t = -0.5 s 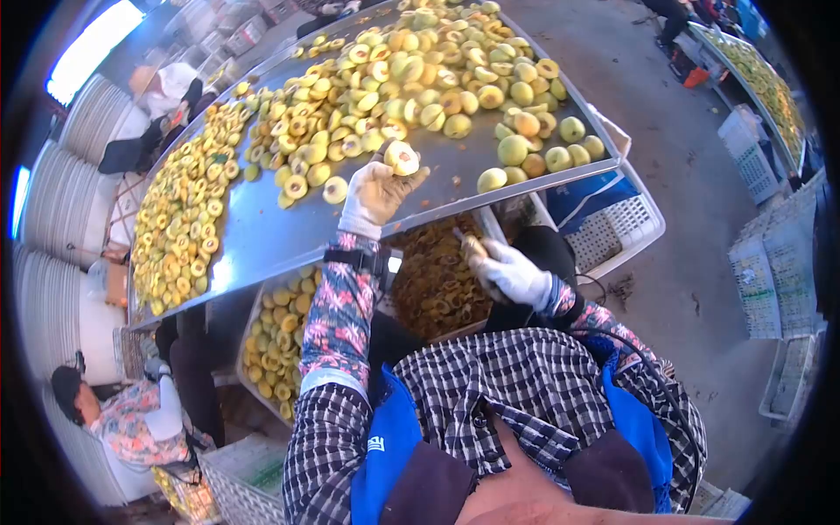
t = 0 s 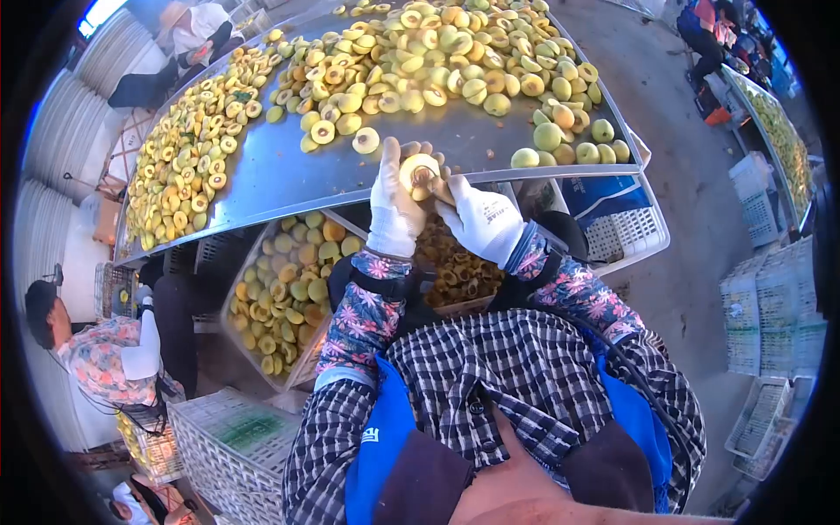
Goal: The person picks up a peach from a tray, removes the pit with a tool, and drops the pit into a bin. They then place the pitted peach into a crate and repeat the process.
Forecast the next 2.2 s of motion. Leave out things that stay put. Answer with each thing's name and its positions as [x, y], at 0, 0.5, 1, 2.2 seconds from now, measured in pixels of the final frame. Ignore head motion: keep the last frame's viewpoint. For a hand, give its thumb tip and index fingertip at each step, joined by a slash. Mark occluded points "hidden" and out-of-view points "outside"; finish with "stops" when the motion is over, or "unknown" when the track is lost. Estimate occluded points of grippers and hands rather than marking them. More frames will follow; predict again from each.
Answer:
pitting tool: [440, 189] [442, 194] [448, 201] [435, 252]
left hand: [384, 142]/[414, 149] [385, 149]/[412, 156] [401, 148]/[423, 158] [317, 232]/[305, 233]
right hand: [442, 204]/[455, 185] [445, 212]/[453, 192] [448, 221]/[452, 193] [439, 255]/[441, 268]

